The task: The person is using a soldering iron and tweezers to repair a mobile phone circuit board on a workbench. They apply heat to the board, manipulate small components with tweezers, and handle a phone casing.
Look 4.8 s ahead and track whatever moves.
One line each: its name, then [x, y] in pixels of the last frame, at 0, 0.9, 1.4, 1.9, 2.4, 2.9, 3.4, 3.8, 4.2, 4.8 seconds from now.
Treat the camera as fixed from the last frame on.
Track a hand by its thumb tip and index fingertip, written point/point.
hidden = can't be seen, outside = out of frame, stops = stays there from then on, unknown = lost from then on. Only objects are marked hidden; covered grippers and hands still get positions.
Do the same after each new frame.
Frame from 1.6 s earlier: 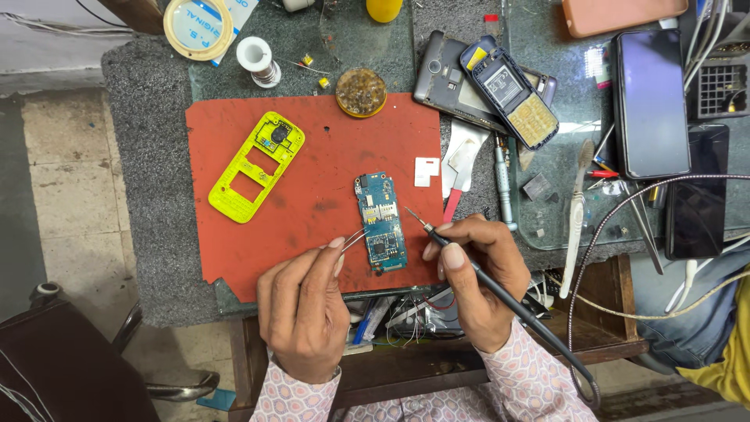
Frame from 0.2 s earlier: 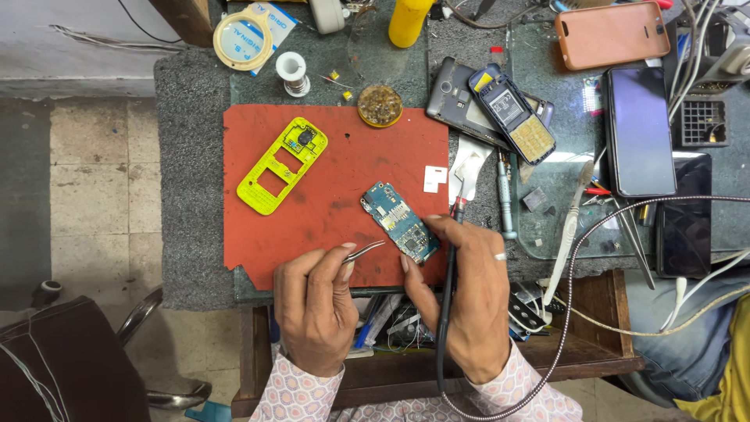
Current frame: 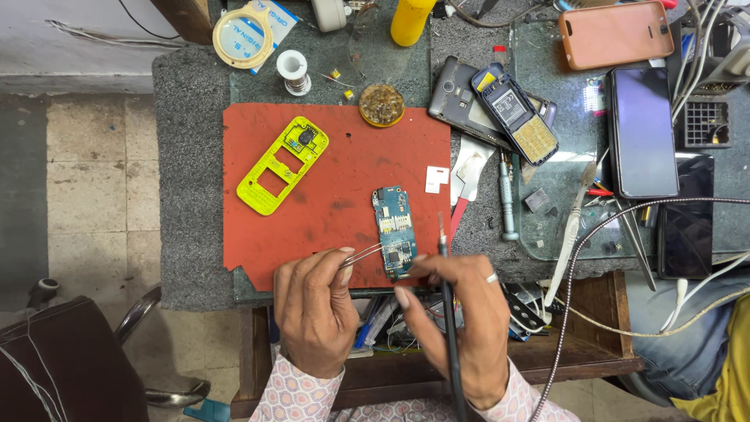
black soldering iron: [450, 316] [459, 285] [445, 271] [499, 267] [500, 260] [499, 253] stops
metal tweezers: [353, 259] [340, 262] [343, 259] [362, 203] [387, 118] [379, 120] [391, 96] stops
left hand: [347, 261]/[341, 247] [335, 266]/[325, 251] [338, 265]/[333, 248] [349, 220]/[347, 197] [377, 135]/[381, 114] [370, 135]/[373, 115] [385, 109]/[388, 88] [387, 110]/[389, 89] [387, 111]/[389, 91] [384, 110]/[384, 96]
right hand: [406, 284]/[427, 258] [434, 256]/[429, 227] [400, 255]/[429, 221] [474, 233]/[484, 214] [478, 229]/[480, 214] [471, 227]/[475, 210] stops

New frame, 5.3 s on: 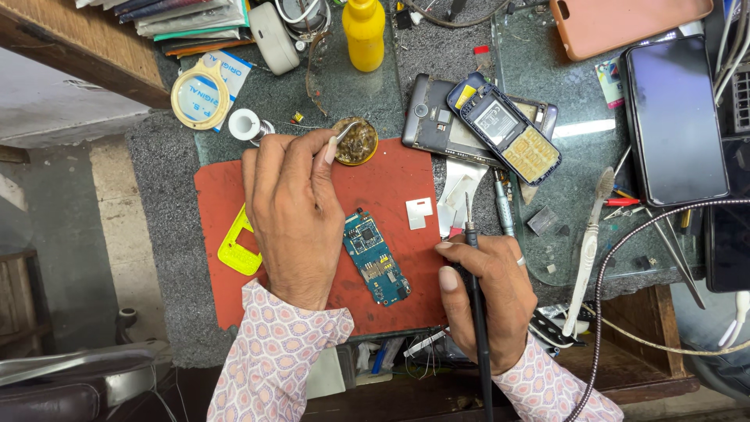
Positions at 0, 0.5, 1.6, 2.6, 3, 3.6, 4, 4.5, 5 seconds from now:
black soldering iron: [476, 295] [494, 308] [477, 346] [462, 353] [445, 371] [436, 373] stops
metal tweezers: [337, 138] [336, 242] [361, 299] stops
left hand: [333, 149]/[330, 136] [323, 257]/[323, 237] [357, 322]/[350, 302] stops
right hand: [445, 266]/[449, 248] [467, 277]/[482, 256] [423, 310]/[421, 295] [414, 314]/[411, 297] [410, 325]/[413, 312] [398, 324]/[404, 311] stops

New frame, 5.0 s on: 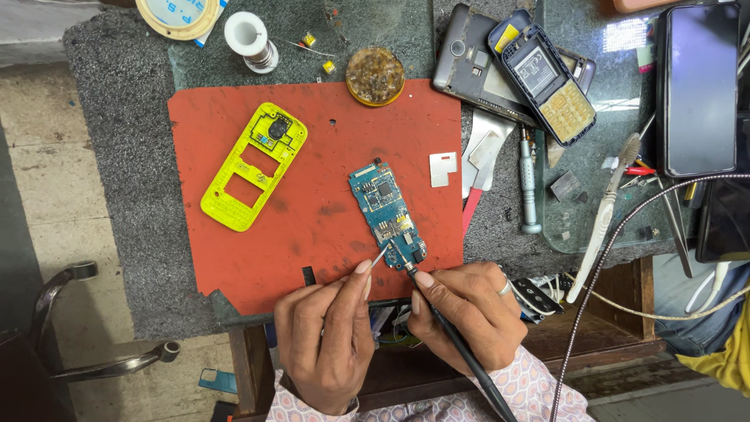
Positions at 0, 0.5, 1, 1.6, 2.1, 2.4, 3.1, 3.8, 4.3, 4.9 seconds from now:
black soldering iron: [457, 338] [457, 338] [458, 337] [457, 336] [456, 337] [457, 337] [457, 337] [457, 335] [465, 337] [501, 317]
right hand: [417, 286]/[423, 274] [415, 286]/[422, 273] [417, 285]/[422, 272] [417, 284]/[422, 271] [415, 285]/[421, 272] [416, 286]/[422, 274] [416, 286]/[422, 272] [414, 284]/[421, 271] [421, 289]/[433, 279] [459, 269]/[472, 257]

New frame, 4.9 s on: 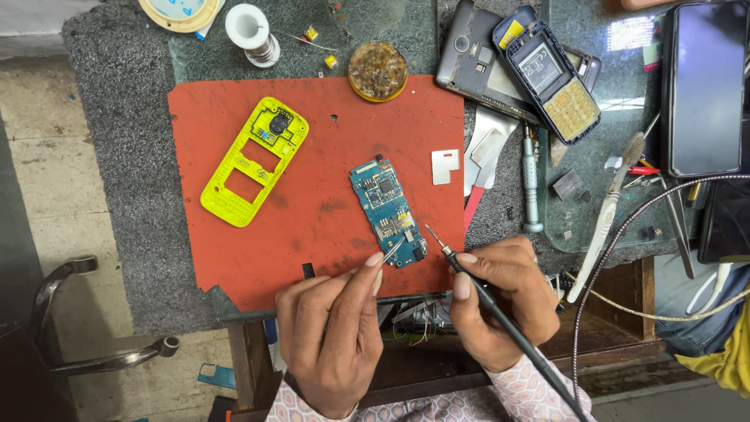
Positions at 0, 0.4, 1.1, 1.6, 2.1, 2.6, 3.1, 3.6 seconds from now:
black soldering iron: [502, 319] [504, 317] [510, 304] [528, 289] [525, 292] [524, 293] [515, 311] [500, 317]
right hand: [460, 269]/[473, 258] [455, 274]/[464, 260] [453, 265]/[462, 251] [458, 259]/[462, 248] [457, 260]/[461, 246] [456, 260]/[463, 247] [460, 269]/[469, 255] [448, 271]/[460, 261]

